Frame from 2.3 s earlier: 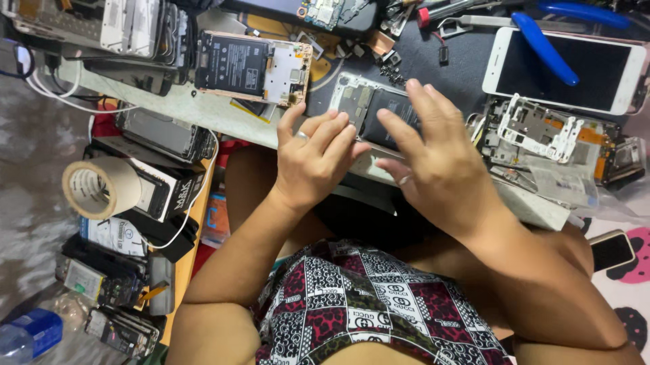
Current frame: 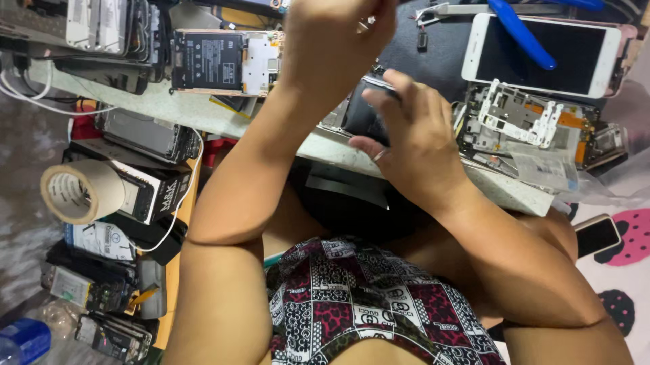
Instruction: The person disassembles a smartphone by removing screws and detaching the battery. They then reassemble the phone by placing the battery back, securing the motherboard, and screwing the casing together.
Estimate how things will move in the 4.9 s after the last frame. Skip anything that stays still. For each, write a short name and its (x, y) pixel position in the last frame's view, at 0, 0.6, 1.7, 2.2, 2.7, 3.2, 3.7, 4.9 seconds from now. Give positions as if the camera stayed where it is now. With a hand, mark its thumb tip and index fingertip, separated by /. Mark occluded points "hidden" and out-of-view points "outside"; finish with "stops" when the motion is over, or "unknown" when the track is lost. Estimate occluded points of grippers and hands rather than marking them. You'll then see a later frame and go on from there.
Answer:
red-capped precision screwdriver: (366, 22) (326, 148) (287, 73) (290, 70) (302, 66) (303, 64) (309, 46) (307, 56)
left hand: (392, 3)/(386, 2) (324, 149)/(297, 107) (314, 50)/(288, 32) (319, 48)/(299, 31) (327, 46)/(304, 29) (324, 52)/(310, 31) (329, 46)/(307, 22) (332, 43)/(317, 18)
right hand: (351, 143)/(370, 93) (355, 154)/(357, 152) (349, 148)/(346, 106) stops

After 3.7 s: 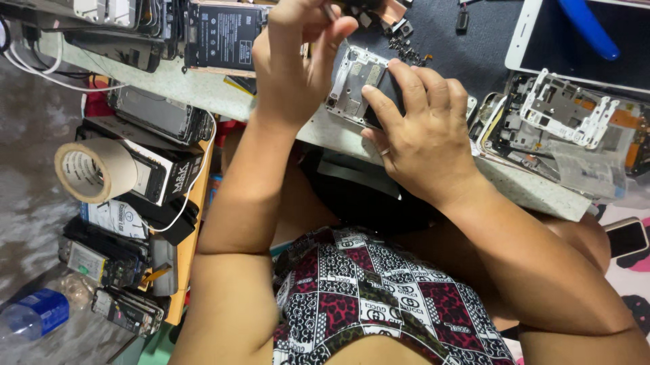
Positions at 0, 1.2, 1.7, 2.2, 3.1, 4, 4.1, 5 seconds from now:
red-capped precision screwdriver: (331, 16) (329, 28) (327, 17) (330, 19) (336, 21) (301, 15) (301, 29) (345, 36)
left hand: (353, 18)/outside (356, 14)/outside (345, 16)/outside (347, 21)/outside (346, 28)/outside (328, 31)/outside (330, 45)/outside (356, 41)/(321, 5)
right hand: (364, 134)/(367, 90) (363, 132)/(366, 88) (362, 132)/(365, 87) (366, 133)/(370, 87) (366, 133)/(370, 87) (362, 137)/(370, 89) (359, 128)/(374, 78) (373, 86)/(377, 71)

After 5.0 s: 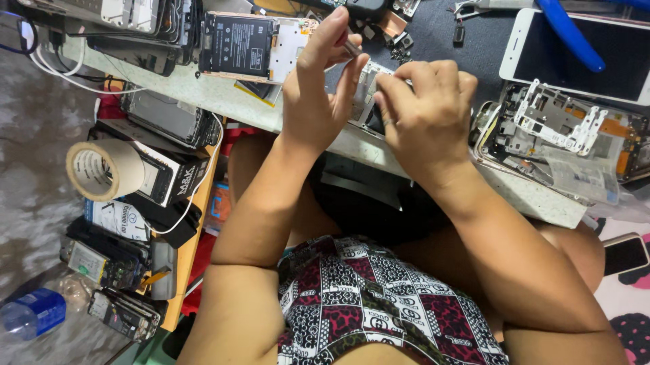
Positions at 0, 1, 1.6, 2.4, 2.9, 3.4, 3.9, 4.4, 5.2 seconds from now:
red-capped precision screwdriver: (352, 50) (369, 58) (367, 45) (365, 51) (360, 53) (358, 60) (349, 55) (347, 60) (362, 64)
left hand: (362, 54)/(332, 21) (370, 61)/(363, 22) (382, 47)/(370, 3) (381, 49)/(366, 3) (372, 57)/(355, 12) (374, 62)/(358, 19) (364, 58)/(334, 16) (366, 67)/(320, 27) (375, 64)/(351, 31)
right hand: (377, 97)/(382, 83) (374, 111)/(380, 88) (374, 111)/(378, 83) (374, 113)/(377, 87) (372, 111)/(376, 87) (374, 107)/(380, 89) (373, 105)/(379, 91) (388, 86)/(396, 81) (374, 99)/(385, 81)

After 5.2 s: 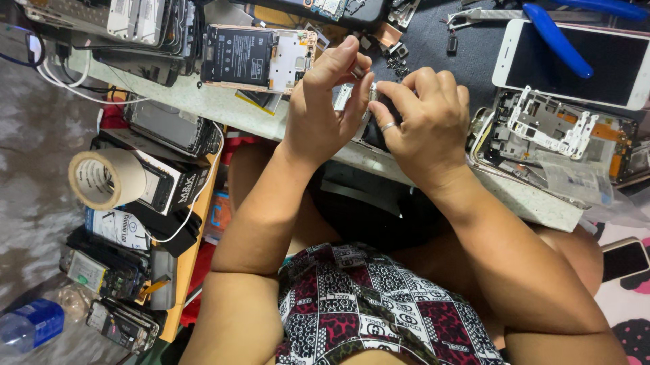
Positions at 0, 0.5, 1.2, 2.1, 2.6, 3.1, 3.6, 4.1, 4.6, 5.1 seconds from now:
red-capped precision screwdriver: (359, 73) (348, 70) (374, 76) (385, 70) (379, 71) (376, 73) (376, 74) (380, 74) (363, 65) (358, 74)
left hand: (371, 74)/(347, 43) (369, 77)/(328, 34) (381, 81)/(371, 45) (397, 76)/(391, 40) (392, 75)/(384, 36) (388, 76)/(376, 30) (387, 77)/(388, 42) (386, 84)/(383, 44) (373, 74)/(345, 30) (371, 80)/(336, 43)
right hand: (371, 107)/(381, 90) (370, 109)/(386, 78) (374, 109)/(384, 90) (378, 107)/(387, 96) (377, 106)/(388, 91) (377, 110)/(387, 93) (379, 111)/(390, 99) (379, 108)/(386, 97) (371, 109)/(386, 88) (405, 77)/(406, 54)

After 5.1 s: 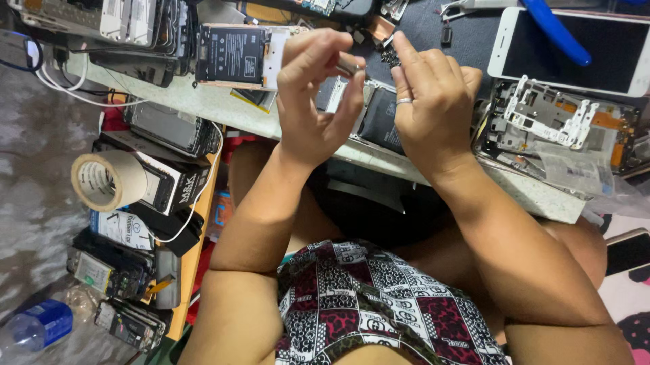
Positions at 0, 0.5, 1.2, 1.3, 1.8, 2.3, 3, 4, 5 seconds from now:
red-capped precision screwdriver: (346, 69) (343, 95) (357, 91) (353, 82) (351, 71) (357, 73) (353, 76) (359, 76) (318, 65)
left hand: (361, 75)/(322, 39) (352, 99)/(329, 67) (363, 90)/(356, 60) (372, 78)/(349, 39) (364, 78)/(347, 39) (368, 82)/(361, 46) (376, 79)/(357, 41) (370, 80)/(357, 45) (341, 73)/(289, 37)
right hand: (397, 71)/(397, 48) (360, 133)/(372, 103) (356, 130)/(372, 93) (353, 132)/(369, 94) (359, 129)/(369, 89) (363, 128)/(370, 88) (361, 130)/(372, 94) (348, 119)/(358, 72) (367, 71)/(374, 66)

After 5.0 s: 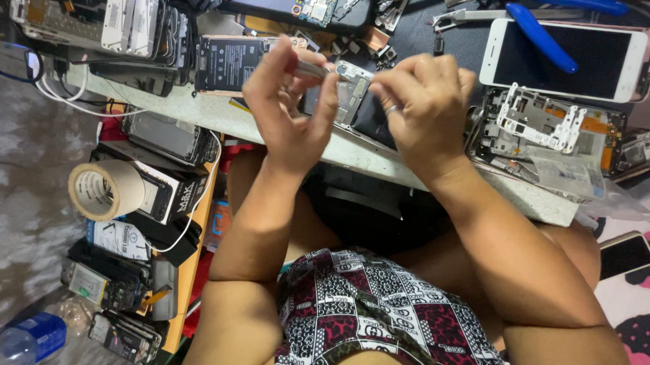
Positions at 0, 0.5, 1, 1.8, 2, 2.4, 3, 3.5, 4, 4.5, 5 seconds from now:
red-capped precision screwdriver: (313, 69) (307, 59) (320, 58) (324, 47) (317, 51) (323, 57) (326, 51) (321, 53) (305, 46) (299, 51) (314, 47)
left hand: (336, 77)/(283, 42) (323, 67)/(285, 33) (330, 61)/(303, 25) (336, 54)/(315, 13) (336, 54)/(311, 14) (340, 57)/(318, 21) (334, 57)/(313, 21) (329, 59)/(305, 19) (327, 53)/(271, 13) (326, 58)/(266, 23) (338, 55)/(281, 20)
right hand: (362, 75)/(368, 70) (346, 128)/(354, 98) (344, 131)/(351, 97) (349, 129)/(355, 96) (348, 131)/(355, 97) (347, 130)/(354, 97) (346, 130)/(356, 97) (346, 129)/(356, 96) (347, 130)/(355, 95) (346, 135)/(359, 68) (346, 137)/(357, 71)

